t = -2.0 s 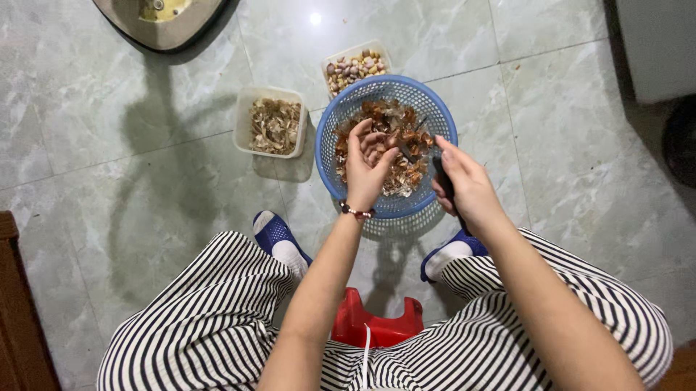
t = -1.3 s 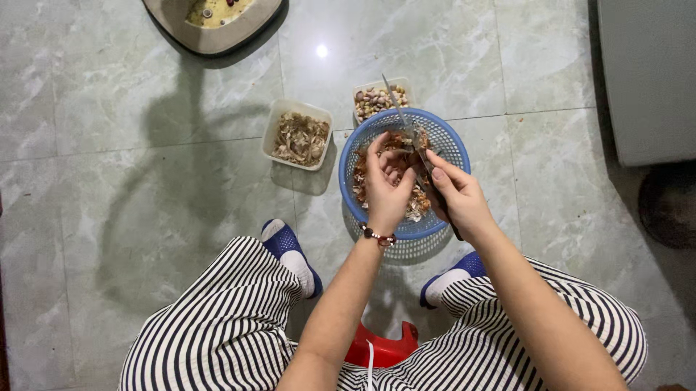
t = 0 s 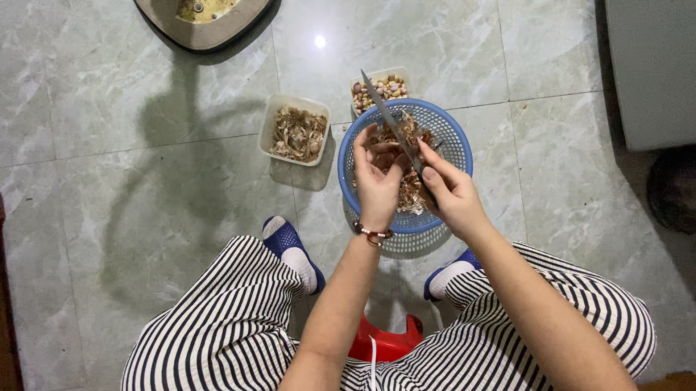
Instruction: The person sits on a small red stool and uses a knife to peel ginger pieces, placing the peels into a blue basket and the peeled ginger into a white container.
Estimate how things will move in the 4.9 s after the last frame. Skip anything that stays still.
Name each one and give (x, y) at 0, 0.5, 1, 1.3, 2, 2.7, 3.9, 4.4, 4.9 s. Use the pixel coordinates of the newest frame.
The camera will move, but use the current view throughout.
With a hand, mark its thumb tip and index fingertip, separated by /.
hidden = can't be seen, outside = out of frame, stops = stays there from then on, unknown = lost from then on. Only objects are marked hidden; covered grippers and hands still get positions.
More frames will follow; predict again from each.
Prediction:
black-handled kitchen knife: (409, 152) (405, 153) (429, 145) (418, 158) (421, 143) (403, 151) (368, 131) (403, 126) (439, 154)
reddish-brown shallot cluster with dry roots: (403, 152) (402, 155) (410, 146) (412, 146) (411, 142) (402, 141) (350, 131) (388, 130) (423, 133)
small reddish shallot piece: hidden hidden hidden hidden hidden (305, 217) (295, 199) hidden hidden
left hand: (404, 157)/(374, 124) (401, 159)/(365, 127) (403, 154)/(374, 122) (403, 156)/(372, 124) (398, 150)/(378, 118) (390, 150)/(372, 118) (305, 211)/(297, 197) (342, 175)/(326, 159) (377, 142)/(367, 120)
right hand: (425, 171)/(416, 144) (419, 172)/(417, 147) (450, 154)/(422, 157) (430, 168)/(419, 146) (442, 159)/(423, 142) (424, 169)/(422, 138) (380, 141)/(364, 132) (415, 142)/(397, 131) (449, 145)/(435, 132)

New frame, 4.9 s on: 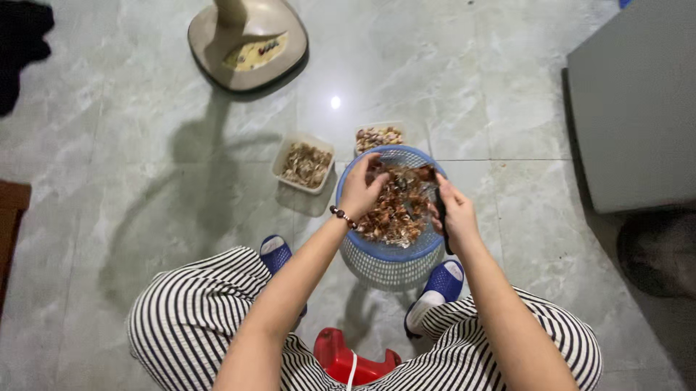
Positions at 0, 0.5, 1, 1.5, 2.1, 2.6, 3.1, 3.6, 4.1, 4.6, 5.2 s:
black-handled kitchen knife: (437, 193) (428, 176) (431, 159) (411, 164) (412, 163) (415, 167) (414, 162) (403, 179) (408, 165) (408, 159) (414, 158)
reddish-brown shallot cluster with dry roots: (424, 174) (417, 170) (416, 162) (416, 165) (417, 166) (421, 162) (421, 156) (414, 172) (421, 163) (415, 161) (423, 163)
left hand: (384, 179)/(377, 159) (403, 173)/(388, 140) (410, 169)/(400, 123) (407, 170)/(391, 124) (408, 170)/(396, 127) (402, 167)/(394, 111) (405, 148)/(388, 110) (406, 149)/(408, 105) (418, 152)/(404, 108) (405, 138)/(391, 96) (404, 147)/(385, 103)
right hand: (446, 185)/(435, 175) (440, 181)/(424, 168) (447, 172)/(428, 155) (430, 182)/(423, 158) (433, 184)/(428, 159) (429, 185)/(429, 160) (431, 182)/(433, 154) (424, 198)/(427, 166) (421, 187)/(429, 157) (426, 189)/(422, 159) (428, 182)/(416, 161)

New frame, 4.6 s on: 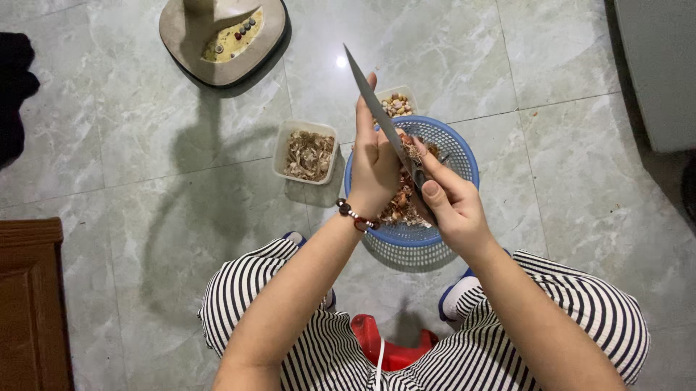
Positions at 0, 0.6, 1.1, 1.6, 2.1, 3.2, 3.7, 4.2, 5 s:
black-handled kitchen knife: (400, 150) (409, 146) (404, 155) (400, 155) (413, 143) (406, 147) (404, 171) (402, 152) (412, 145)
reddish-brown shallot cluster with dry roots: (410, 150) (418, 152) (418, 149) (414, 153) (413, 150) (424, 151) (425, 161) (420, 152) (420, 152)
left hand: (393, 126)/(371, 76) (395, 134)/(360, 90) (407, 141)/(373, 80) (406, 135)/(380, 87) (397, 140)/(384, 105) (413, 127)/(386, 75) (418, 132)/(431, 106) (424, 139)/(409, 89) (395, 135)/(383, 85)
right hand: (425, 184)/(418, 145) (426, 175)/(412, 148) (424, 179)/(429, 142) (422, 182)/(423, 146) (434, 170)/(409, 152) (430, 180)/(435, 140) (432, 193)/(434, 152) (424, 180)/(429, 139) (435, 168)/(410, 150)

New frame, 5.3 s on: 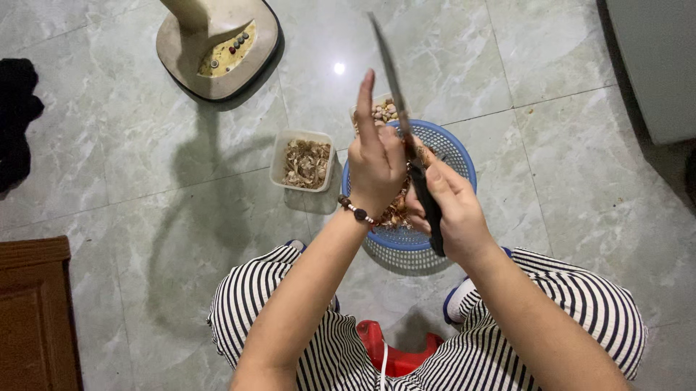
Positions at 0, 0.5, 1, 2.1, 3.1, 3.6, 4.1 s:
black-handled kitchen knife: (408, 139) (395, 159) (402, 146) (397, 161) (396, 155) (410, 152) (392, 158)
reddish-brown shallot cluster with dry roots: (411, 148) (413, 151) (411, 146) (424, 154) (410, 158) (410, 143) (418, 156)
left hand: (389, 130)/(363, 81) (401, 129)/(390, 66) (381, 127)/(352, 81) (407, 134)/(407, 84) (394, 134)/(361, 95) (385, 117)/(365, 66) (399, 124)/(391, 76)
right hand: (431, 170)/(409, 141) (424, 189)/(421, 140) (423, 175)/(406, 147) (430, 192)/(430, 139) (422, 192)/(420, 152) (429, 173)/(411, 132) (428, 193)/(431, 141)

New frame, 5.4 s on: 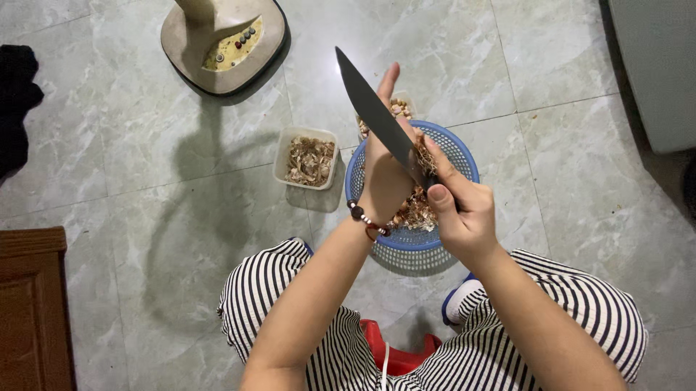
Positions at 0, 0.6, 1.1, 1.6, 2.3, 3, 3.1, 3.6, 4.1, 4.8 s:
black-handled kitchen knife: (402, 150) (408, 153) (396, 159) (405, 142) (409, 140) (438, 155) (437, 154) (424, 144) (408, 147) (437, 134)
reddish-brown shallot cluster with dry roots: (422, 155) (405, 143) (414, 155) (415, 151) (421, 147) (396, 140) (399, 140) (414, 145) (417, 139) (423, 140)
left hand: (410, 131)/(392, 74) (392, 115)/(369, 72) (402, 127)/(404, 75) (396, 117)/(371, 72) (407, 120)/(395, 71) (382, 117)/(383, 87) (384, 117)/(385, 89) (403, 132)/(397, 101) (402, 134)/(400, 105) (412, 140)/(407, 112)
right hand: (431, 184)/(432, 140) (427, 167)/(406, 136) (419, 183)/(421, 135) (425, 172)/(415, 140) (429, 169)/(422, 138) (452, 157)/(441, 141) (455, 163)/(446, 140) (429, 173)/(428, 140) (420, 178)/(430, 135) (452, 158)/(431, 135)

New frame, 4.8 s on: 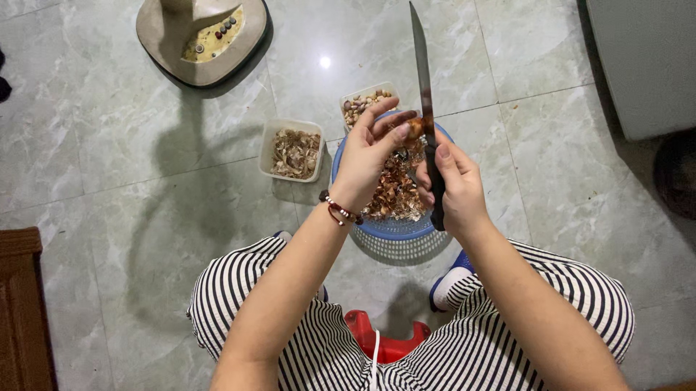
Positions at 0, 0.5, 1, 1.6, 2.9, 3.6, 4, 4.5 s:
black-handled kitchen knife: (428, 122) (423, 118) (429, 119) (408, 131) (410, 132) (421, 122) (431, 124) (429, 126)
left hand: (403, 128)/(398, 101) (405, 134)/(394, 81) (409, 139)/(369, 77) (411, 140)/(373, 74) (409, 133)/(373, 76) (415, 136)/(371, 66) (410, 135)/(373, 66) (403, 133)/(379, 75)
right hand: (443, 145)/(422, 123) (439, 146)/(423, 118) (448, 144)/(419, 123) (423, 164)/(425, 124) (427, 164)/(444, 114) (440, 160)/(433, 124) (451, 153)/(425, 123) (449, 149)/(421, 127)

